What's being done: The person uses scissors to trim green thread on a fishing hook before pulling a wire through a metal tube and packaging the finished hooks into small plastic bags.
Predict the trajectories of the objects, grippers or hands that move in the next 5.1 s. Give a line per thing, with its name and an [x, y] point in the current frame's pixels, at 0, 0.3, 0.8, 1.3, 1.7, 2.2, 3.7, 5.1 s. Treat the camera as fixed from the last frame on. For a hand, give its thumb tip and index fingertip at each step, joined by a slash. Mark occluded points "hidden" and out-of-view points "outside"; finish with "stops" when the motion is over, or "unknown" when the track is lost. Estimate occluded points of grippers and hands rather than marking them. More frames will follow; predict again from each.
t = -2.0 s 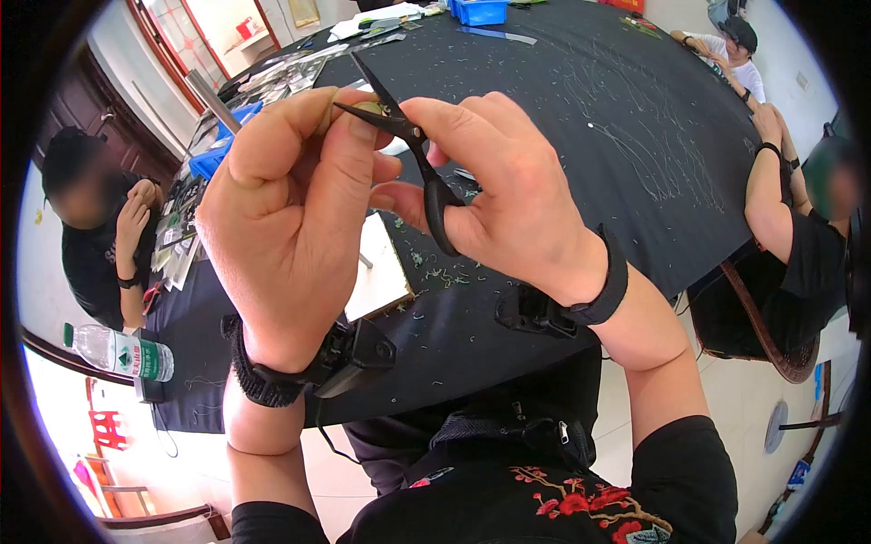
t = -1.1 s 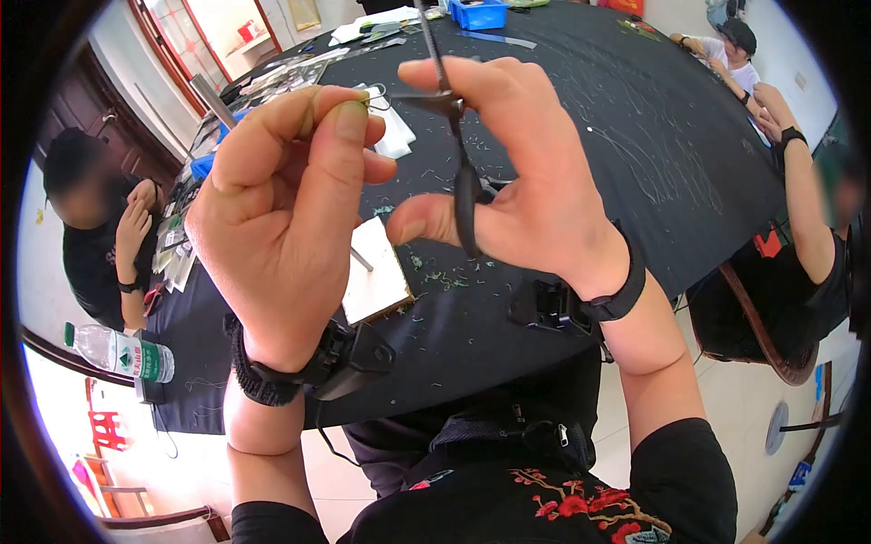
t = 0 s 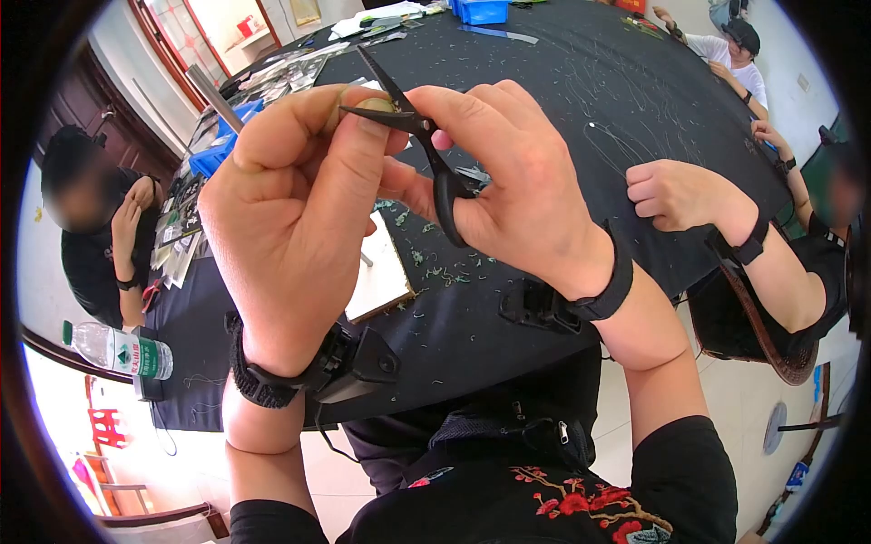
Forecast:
black scissors: [429, 143] [428, 145] [428, 143] [447, 120] [429, 142] [425, 143] [428, 141] [435, 143]
fishing hook with green thread: [386, 105] [384, 106] [375, 107] [369, 89] [389, 101] [391, 105] [389, 99] [377, 99]
left hand: [360, 112]/[373, 95] [358, 117]/[368, 99] [355, 117]/[363, 102] [333, 104]/[347, 79] [352, 114]/[359, 89] [358, 118]/[369, 93] [346, 105]/[357, 83] [350, 106]/[358, 93]
right hand: [414, 176]/[417, 98] [423, 185]/[416, 120] [419, 190]/[422, 134] [414, 171]/[450, 87] [412, 191]/[422, 97] [414, 188]/[415, 100] [401, 201]/[419, 113] [402, 203]/[426, 125]

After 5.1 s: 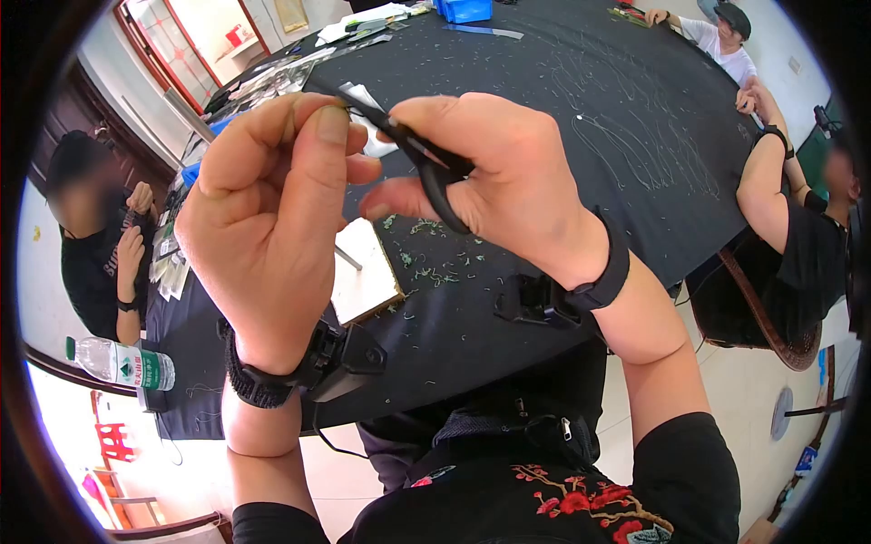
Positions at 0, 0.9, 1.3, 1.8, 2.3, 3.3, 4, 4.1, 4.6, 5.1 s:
black scissors: [410, 144] [438, 243] stops
fishing hook with green thread: [346, 106] [317, 126] [268, 217] [173, 128] [155, 130] [166, 126] [207, 99] [200, 101] [232, 76] [239, 75]
left hand: [318, 116]/[328, 102] [301, 161]/[275, 148] [284, 232]/[250, 244] [222, 274]/[178, 189] [210, 277]/[260, 277] [312, 281]/[363, 307] [341, 285]/[372, 284] [346, 292]/[347, 263] [225, 209]/[203, 171] [302, 209]/[307, 190]
right hand: [381, 206]/[398, 127] [393, 142]/[369, 165] [293, 185]/[281, 219] [159, 102]/[194, 125] [155, 86]/[184, 91] [150, 113]/[180, 100] [249, 168]/[259, 166] [241, 176]/[258, 169] [313, 212]/[316, 213] [334, 194]/[337, 187]

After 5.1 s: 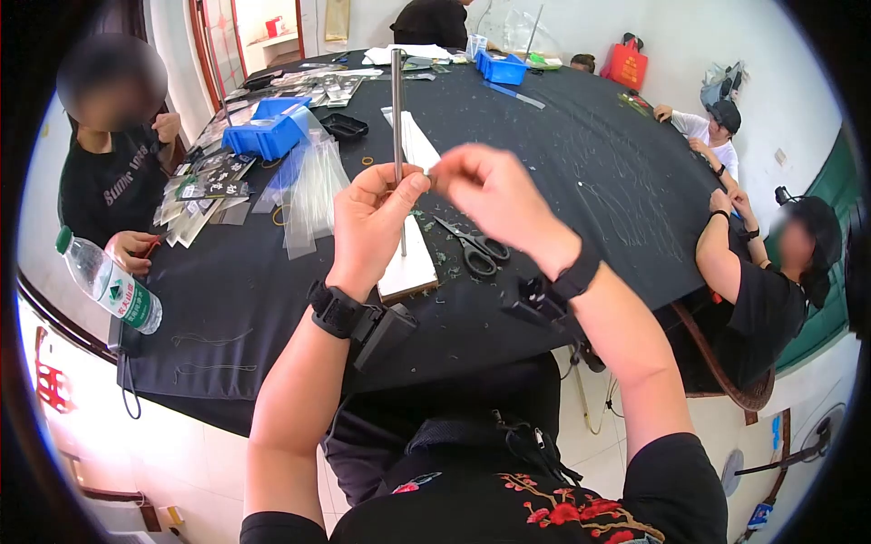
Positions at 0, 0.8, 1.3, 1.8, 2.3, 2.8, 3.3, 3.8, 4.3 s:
fishing hook with green thread: [404, 65] [406, 63] [412, 63] [413, 61] [414, 58] [424, 56] [419, 63] [413, 60] hidden
small clear plastic bag: hidden hidden hidden hidden hidden [434, 142] [444, 130] [493, 134] [450, 211]
right hand: [440, 179]/[438, 176] [411, 67]/[404, 70] [414, 143]/[412, 141] [460, 135]/[464, 132] [430, 180]/[431, 176] [433, 181]/[437, 176] [464, 124]/[466, 116] [493, 93]/[492, 97] [431, 179]/[427, 167]

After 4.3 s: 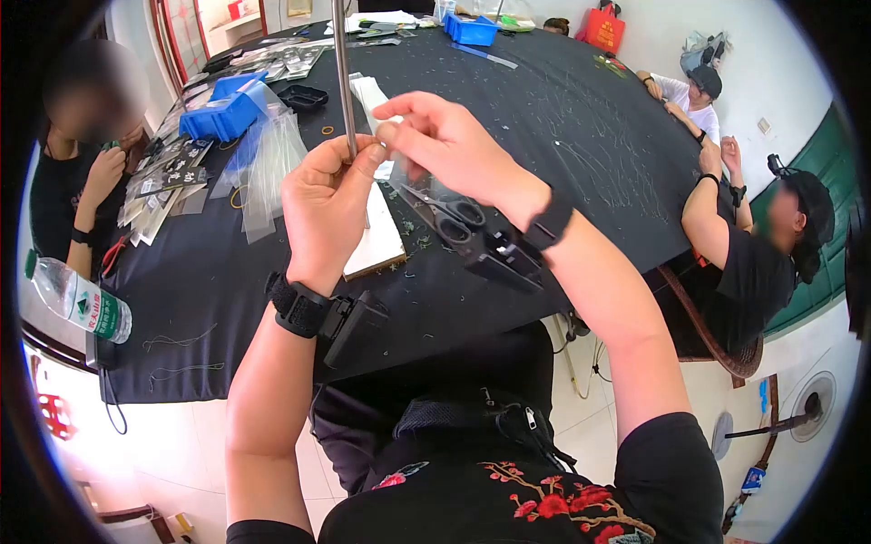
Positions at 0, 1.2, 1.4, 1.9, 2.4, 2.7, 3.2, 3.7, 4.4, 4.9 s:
small clear plastic bag: [411, 174] [504, 67] [492, 55] [480, 106] [397, 157] [466, 187] [469, 39] outside outside outside
right hand: [386, 139]/[383, 127] [499, 22]/outside [490, 19]/outside [466, 93]/[465, 87] [418, 204]/[417, 192] [467, 154]/[463, 163] [489, 9]/[494, 15] outside outside outside

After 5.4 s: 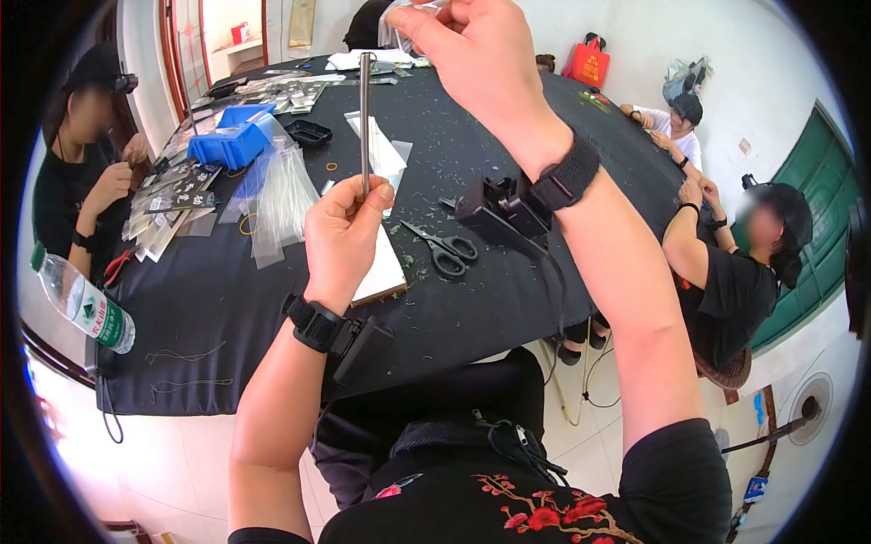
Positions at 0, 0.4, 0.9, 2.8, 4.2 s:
small clear plastic bag: [397, 26] [383, 23] [377, 5] [362, 86] [500, 173]
right hand: [406, 9]/[420, 8] [384, 11]/[404, 10] [386, 11]/[408, 5] [387, 90]/[399, 63] [394, 229]/[400, 205]

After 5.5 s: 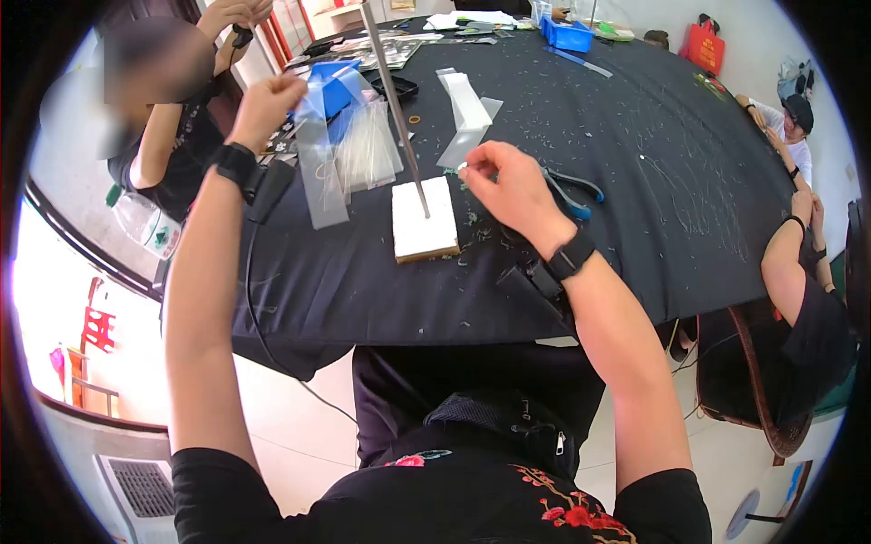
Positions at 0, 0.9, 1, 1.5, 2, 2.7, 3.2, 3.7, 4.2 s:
small clear plastic bag: [320, 156] [360, 157] [360, 157] hidden hidden hidden hidden hidden hidden
fishing hook with green thread: hidden hidden hidden hidden hidden [649, 175] [655, 176] [626, 118] [482, 83]
left hand: [302, 83]/[303, 86] [363, 142]/[364, 129] [368, 143]/[368, 128] [403, 139]/[406, 142] [404, 144]/[409, 142] [404, 149]/[409, 147] [402, 152]/[406, 150] [383, 140]/[391, 124] [492, 130]/[492, 112]
right hand: [466, 173]/[475, 167] [473, 172]/[478, 171] [476, 172]/[479, 171] [486, 167]/[489, 166] [499, 159]/[502, 154] [655, 196]/[660, 196] [659, 184]/[661, 189] [634, 116]/[622, 120] [505, 82]/[488, 89]

